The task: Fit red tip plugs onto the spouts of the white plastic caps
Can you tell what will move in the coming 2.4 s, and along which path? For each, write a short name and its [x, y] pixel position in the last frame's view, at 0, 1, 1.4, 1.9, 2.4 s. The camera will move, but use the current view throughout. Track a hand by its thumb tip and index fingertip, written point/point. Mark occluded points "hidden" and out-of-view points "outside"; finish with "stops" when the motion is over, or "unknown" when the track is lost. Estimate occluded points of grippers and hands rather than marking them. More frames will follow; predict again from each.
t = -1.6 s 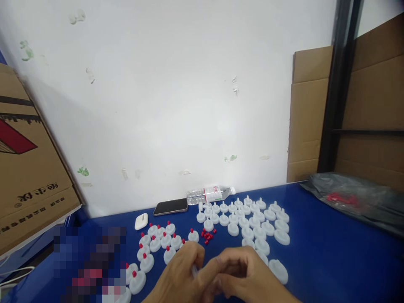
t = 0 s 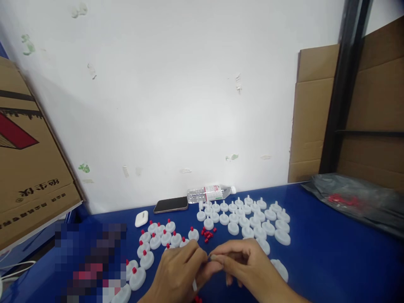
white plastic spout cap: [196, 284] [202, 248] [200, 252] [208, 241] [212, 247]
left hand: [211, 259]/[205, 269] [190, 254]/[217, 228] [194, 250]/[214, 228] [203, 254]/[215, 231] [203, 256]/[212, 231]
right hand: [210, 257]/[205, 261] [209, 262]/[207, 260] [209, 260]/[206, 255] [213, 243]/[211, 243] [213, 246]/[214, 246]

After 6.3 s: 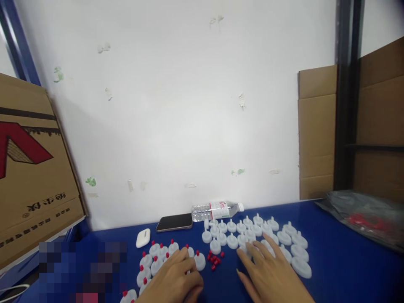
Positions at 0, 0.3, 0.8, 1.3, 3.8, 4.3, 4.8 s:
white plastic spout cap: [243, 251] [236, 260] [226, 277] [223, 296] [193, 240] [183, 234] [186, 246]
small red tip plug: hidden hidden hidden hidden [187, 246] [185, 240] [184, 237]
left hand: [197, 280]/[199, 293] outside [205, 298]/[210, 300] [215, 294]/[227, 292] [182, 254]/[190, 240] [171, 246]/[183, 236] [178, 246]/[186, 238]
right hand: [241, 269]/[237, 252] [232, 286]/[229, 267] outside/[224, 291] outside [238, 295]/[223, 292] unknown

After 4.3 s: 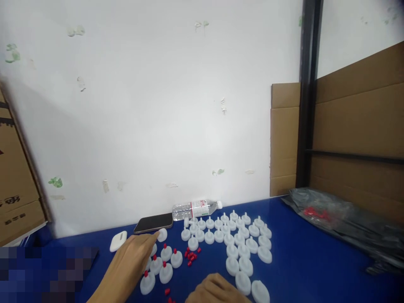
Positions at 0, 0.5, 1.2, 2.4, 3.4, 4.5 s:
white plastic spout cap: [162, 235] [165, 245] stops
white plastic spout cap: [193, 243] [193, 243] [193, 243] [206, 271] [198, 283] outside
small red tip plug: hidden hidden hidden hidden [188, 283] outside
left hand: [148, 248]/[162, 237] [155, 247]/[164, 238] [165, 281]/[165, 297] [170, 267]/[184, 264] [192, 280]/[195, 283] outside/[205, 298]

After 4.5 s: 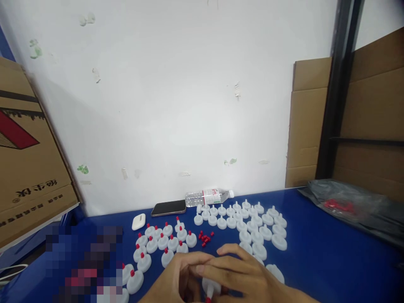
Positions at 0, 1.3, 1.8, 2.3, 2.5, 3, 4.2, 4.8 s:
white plastic spout cap: [211, 286] [210, 287] [181, 238] [182, 245] [182, 251] [198, 252] [185, 247] [185, 244]
small red tip plug: [208, 300] [210, 287] hidden hidden hidden hidden hidden hidden
left hand: outside/[220, 273] [218, 296]/[217, 269] [179, 227]/[187, 239] [195, 245]/[201, 247] [195, 245]/[201, 246] [196, 249]/[204, 249] [176, 241]/[185, 247] [188, 245]/[191, 250]
right hand: outside/[216, 302] [214, 297]/[208, 299] [227, 269]/[208, 276] [219, 276]/[207, 284] [216, 280]/[208, 292] [219, 277]/[211, 289] [226, 233]/[218, 222] [228, 234]/[219, 229]

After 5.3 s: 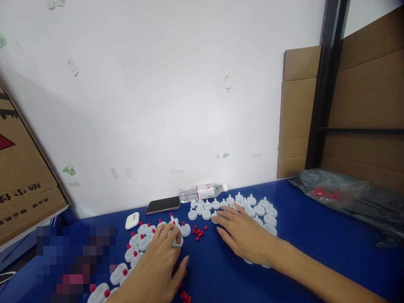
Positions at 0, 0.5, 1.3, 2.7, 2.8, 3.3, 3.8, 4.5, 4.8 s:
white plastic spout cap: [215, 218] [215, 218] hidden [206, 239] [210, 239] [216, 242] [217, 243] [205, 259] [204, 259]
left hand: [184, 254]/[180, 268] [186, 255]/[186, 264] [179, 235]/[180, 241] [178, 252]/[184, 252] [178, 250]/[184, 252] [174, 248]/[182, 254] [182, 250]/[187, 253] [189, 260]/[204, 259] [184, 258]/[203, 255]
right hand: [219, 230]/[211, 220] [223, 231]/[211, 216] [225, 228]/[208, 207] [213, 258]/[196, 240] [212, 259]/[198, 240] [218, 248]/[211, 253] [217, 257]/[209, 258] [207, 273]/[218, 287] [206, 274]/[219, 288]

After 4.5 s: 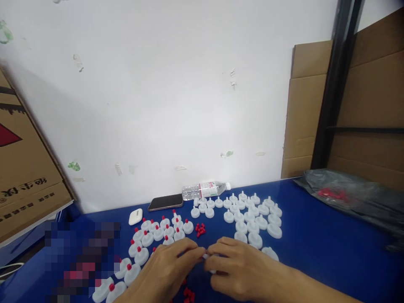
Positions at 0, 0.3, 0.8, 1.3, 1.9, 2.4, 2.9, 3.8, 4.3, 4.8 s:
white plastic spout cap: [209, 257] [208, 257] [209, 261] [209, 258] [210, 267] [211, 278] [213, 278] [185, 239] [184, 243] [183, 243]
white plastic spout cap: [229, 216] [229, 216] [229, 216] [229, 216] [229, 216] [229, 216] [229, 216] [229, 216] [227, 218] [220, 225]
small red tip plug: hidden hidden hidden [200, 247] [200, 257] [200, 268] hidden hidden hidden [181, 236]
left hand: [193, 257]/[208, 256] [188, 255]/[207, 252] [187, 260]/[206, 261] [193, 257]/[202, 255] [198, 270]/[202, 274] [199, 279]/[201, 285] unknown
right hand: [211, 270]/[222, 284] [211, 271]/[223, 286] [209, 279]/[218, 290] [213, 264]/[203, 256] [216, 277]/[207, 273] [218, 285]/[208, 290] [214, 295]/[204, 275] [216, 250]/[205, 248] [222, 230]/[222, 216] [219, 233]/[214, 226]

